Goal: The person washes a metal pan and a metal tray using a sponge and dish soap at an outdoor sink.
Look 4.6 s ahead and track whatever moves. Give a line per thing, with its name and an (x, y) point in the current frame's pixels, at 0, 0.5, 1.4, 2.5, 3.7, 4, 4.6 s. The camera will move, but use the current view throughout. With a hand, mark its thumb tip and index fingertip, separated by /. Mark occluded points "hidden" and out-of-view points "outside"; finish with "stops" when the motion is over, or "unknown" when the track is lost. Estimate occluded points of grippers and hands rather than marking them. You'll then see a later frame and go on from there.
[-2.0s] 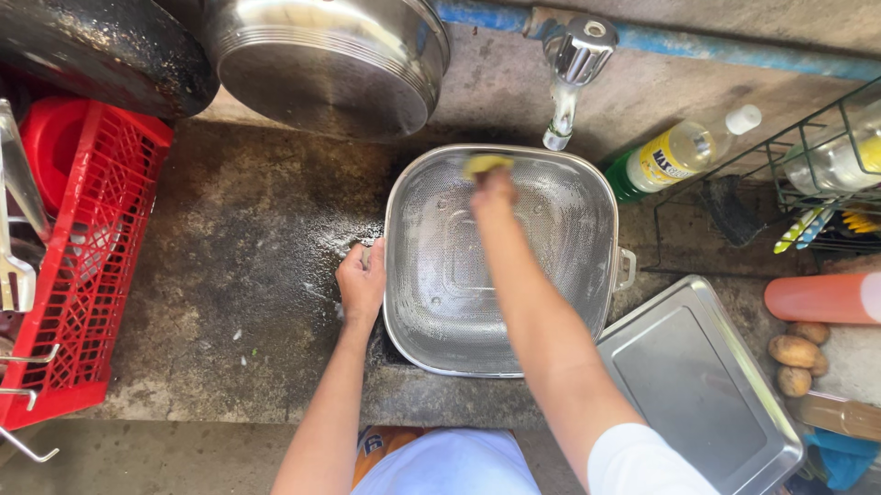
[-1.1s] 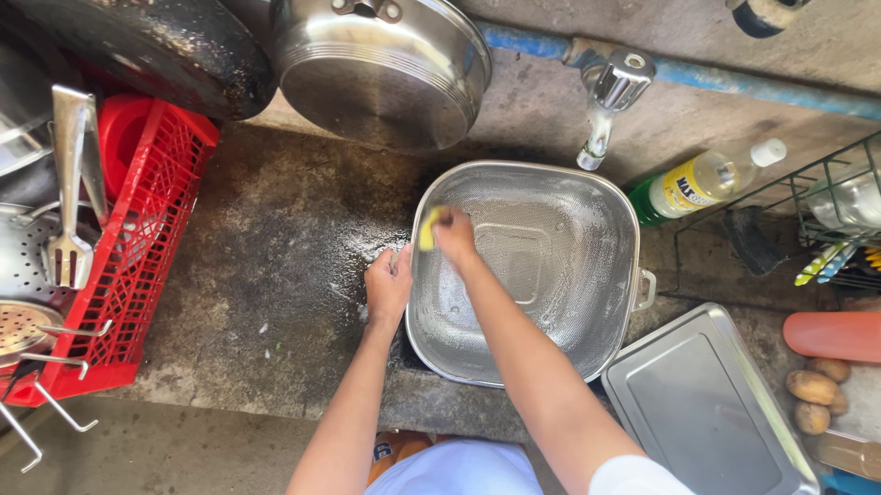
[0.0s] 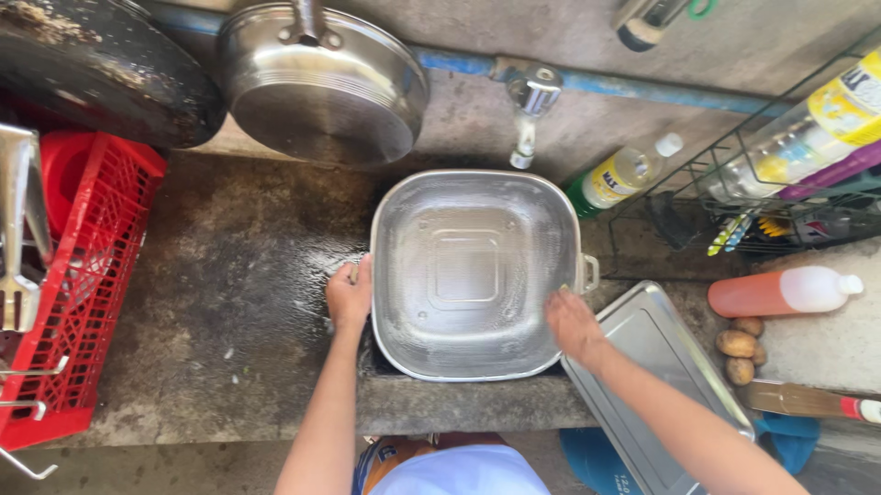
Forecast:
square perforated metal pan (colander) with handles: (476, 275) (476, 275) (519, 364) (482, 447) (326, 379) (358, 380) (393, 354)
yellow sponge: (562, 302) (593, 293) (619, 303) outside outside (520, 463) (525, 232)
left hand: (366, 257)/(359, 286) (432, 287)/(414, 282) (550, 389)/(520, 417) (391, 438)/(383, 454) outside outside/(244, 461) outside/(251, 454)
right hand: (558, 329)/(555, 307) (571, 303)/(607, 285) (647, 263)/(652, 252) outside outside (504, 481)/(517, 444) (528, 226)/(509, 232)

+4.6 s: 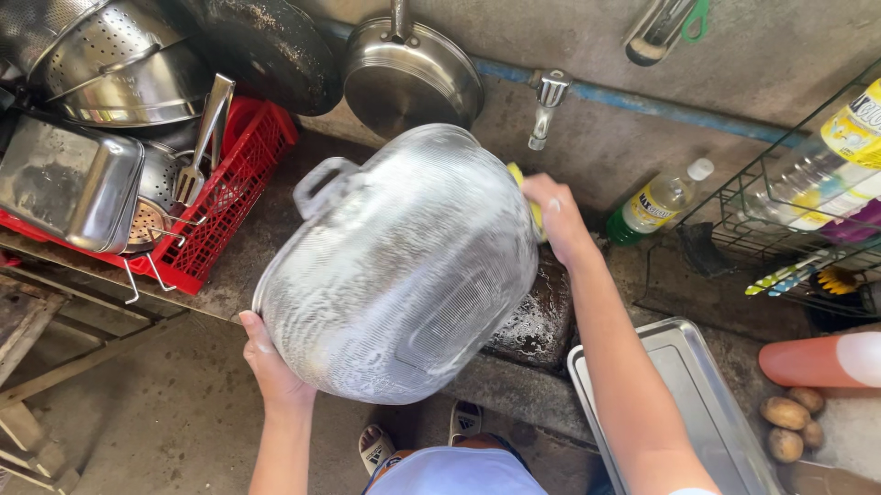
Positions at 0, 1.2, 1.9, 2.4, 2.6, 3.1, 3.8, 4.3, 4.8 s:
square perforated metal pan (colander) with handles: (399, 264) (354, 247) (337, 251) (335, 241) (341, 244) (339, 245) (334, 254) (375, 261) (377, 265)
yellow sponge: (526, 197) (342, 282) (438, 241) (349, 309) (306, 265) (460, 292) (482, 240) (276, 254) (416, 160)
left hand: (242, 323)/(283, 297) (223, 283)/(263, 275) (206, 293)/(245, 275) (205, 286)/(240, 273) (215, 277)/(257, 264) (215, 282)/(256, 268) (203, 302)/(245, 284) (250, 284)/(284, 299) (285, 271)/(299, 312)
right hand: (527, 190)/(514, 196) (335, 304)/(331, 290) (445, 248)/(454, 232) (343, 322)/(350, 286) (305, 294)/(312, 249) (466, 289)/(462, 288) (492, 227)/(476, 236) (303, 275)/(308, 278) (424, 171)/(423, 174)

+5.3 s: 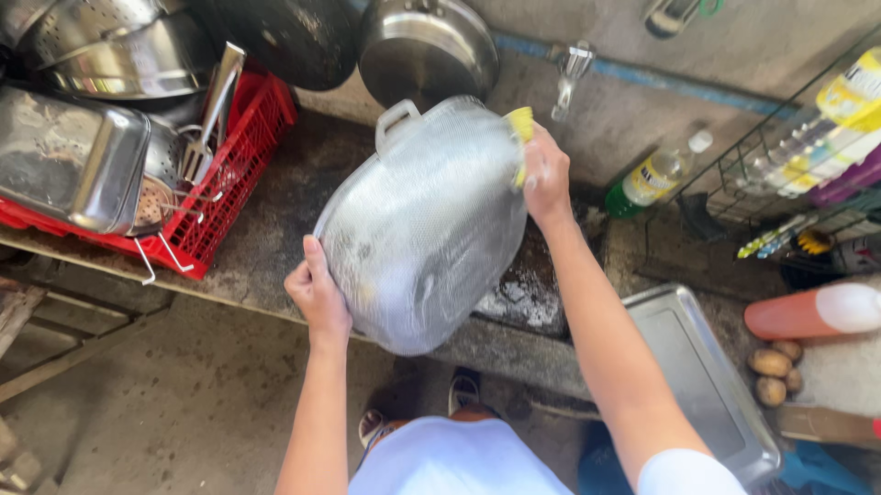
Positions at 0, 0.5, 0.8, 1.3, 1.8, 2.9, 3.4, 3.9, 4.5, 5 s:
square perforated metal pan (colander) with handles: (423, 224) (393, 217) (393, 215) (413, 210) (466, 236) (360, 229) (335, 217) (335, 217) (335, 217) (344, 215)
yellow sponge: (520, 138) (481, 293) (441, 253) (399, 341) (527, 323) (415, 333) (691, 439) outside (657, 473) (524, 372)
rectangular metal tray: (688, 392) (688, 392) (688, 392) (688, 392) (688, 392) (688, 392) (688, 392) (670, 395) (603, 368) (534, 305)
left hand: (307, 252)/(339, 266) (275, 251)/(313, 245) (276, 242)/(318, 251) (299, 234)/(326, 277) (339, 256)/(346, 306) (309, 339)/(291, 320) (339, 339)/(329, 324) (593, 352)/(588, 342) (443, 301)/(441, 305) (393, 291)/(388, 298)
right hand: (529, 144)/(515, 121) (481, 283)/(457, 272) (439, 258)/(450, 228) (404, 348)/(388, 336) (578, 300)/(526, 284) (394, 313)/(417, 303) (681, 407)/(698, 412) (719, 494)/(721, 485) (658, 437)/(660, 425) (542, 346)/(548, 351)

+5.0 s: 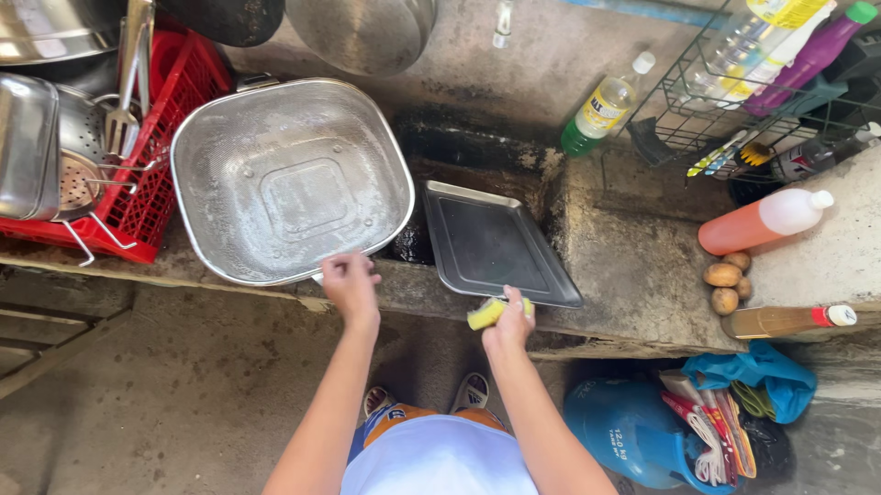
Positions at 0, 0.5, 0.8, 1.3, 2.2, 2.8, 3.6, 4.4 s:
yellow sponge: (493, 313) (455, 309) (498, 292) (430, 255) (429, 178) (420, 255) (430, 167) (451, 237)
rectangular metal tray: (496, 247) (465, 234) (463, 225) (473, 208) (469, 210) (467, 204) (465, 209) (470, 212)
left hand: (350, 248)/(346, 256) (346, 279)/(349, 255) (348, 298)/(342, 281) (399, 255)/(403, 264) (403, 262)/(402, 267) (399, 260)/(406, 261) (402, 258)/(403, 265) (401, 252)/(407, 260)
right hand: (507, 286)/(514, 290) (468, 273)/(456, 280) (496, 265)/(485, 272) (439, 258)/(426, 252) (432, 172)/(422, 174) (428, 256)/(414, 251) (438, 176)/(431, 172) (463, 236)/(455, 232)

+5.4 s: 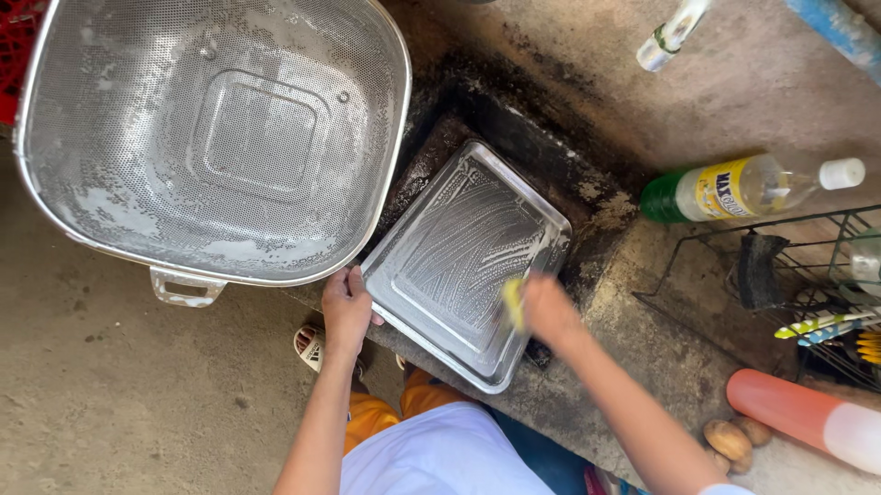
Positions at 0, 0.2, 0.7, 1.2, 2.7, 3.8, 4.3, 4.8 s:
yellow sponge: (515, 302) (558, 222) (437, 331) (451, 179) (476, 377) (534, 318) (672, 394) hidden
rectangular metal tray: (467, 265) (463, 267) (468, 269) (466, 277) (478, 261) (491, 278) (565, 324) (588, 310)
left hand: (357, 270)/(367, 275) (355, 269)/(365, 273) (355, 272)/(367, 273) (355, 272)/(364, 271) (363, 272)/(374, 275) (460, 372)/(460, 349) (594, 362)/(577, 365) (754, 394)/(664, 386)
right hand: (524, 303)/(525, 300) (561, 231)/(560, 223) (453, 338)/(437, 323) (455, 185)/(452, 160) (484, 385)/(477, 368) (528, 337)/(530, 310) (708, 394)/(670, 378) (750, 291)/(717, 278)

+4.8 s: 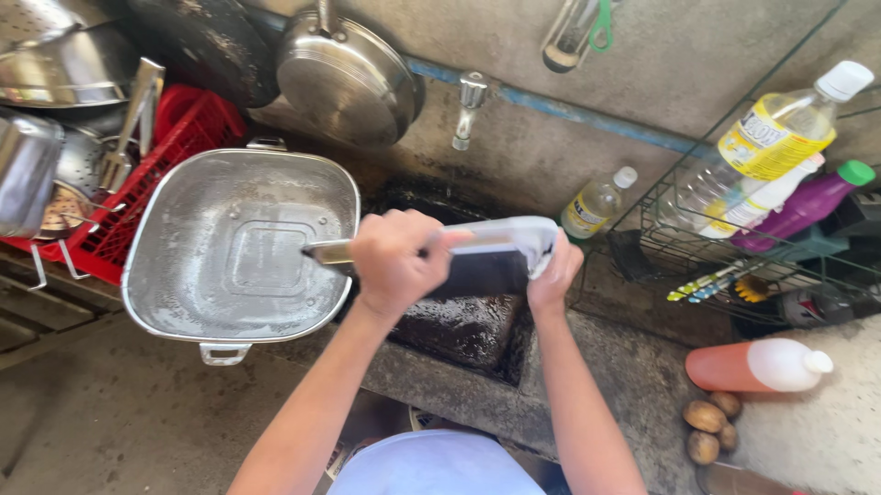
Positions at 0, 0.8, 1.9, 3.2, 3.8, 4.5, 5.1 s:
yellow sponge: hidden hidden (381, 303) (397, 240) (469, 325) (495, 301) (542, 232)
rectangular metal tray: (443, 257) (433, 250) (464, 275) (425, 305) (407, 289) (391, 308) (417, 276)
left hand: (465, 232)/(441, 247) (326, 226)/(346, 257) (357, 248)/(384, 256) (365, 282)/(388, 300) (345, 293)/(363, 320) (313, 308)/(339, 327) (291, 281)/(318, 315)
right hand: (557, 240)/(548, 243) (562, 261)/(544, 256) (384, 337)/(380, 293) (421, 245)/(426, 205) (475, 314)/(467, 306) (503, 283)/(489, 287) (565, 191)/(536, 199)

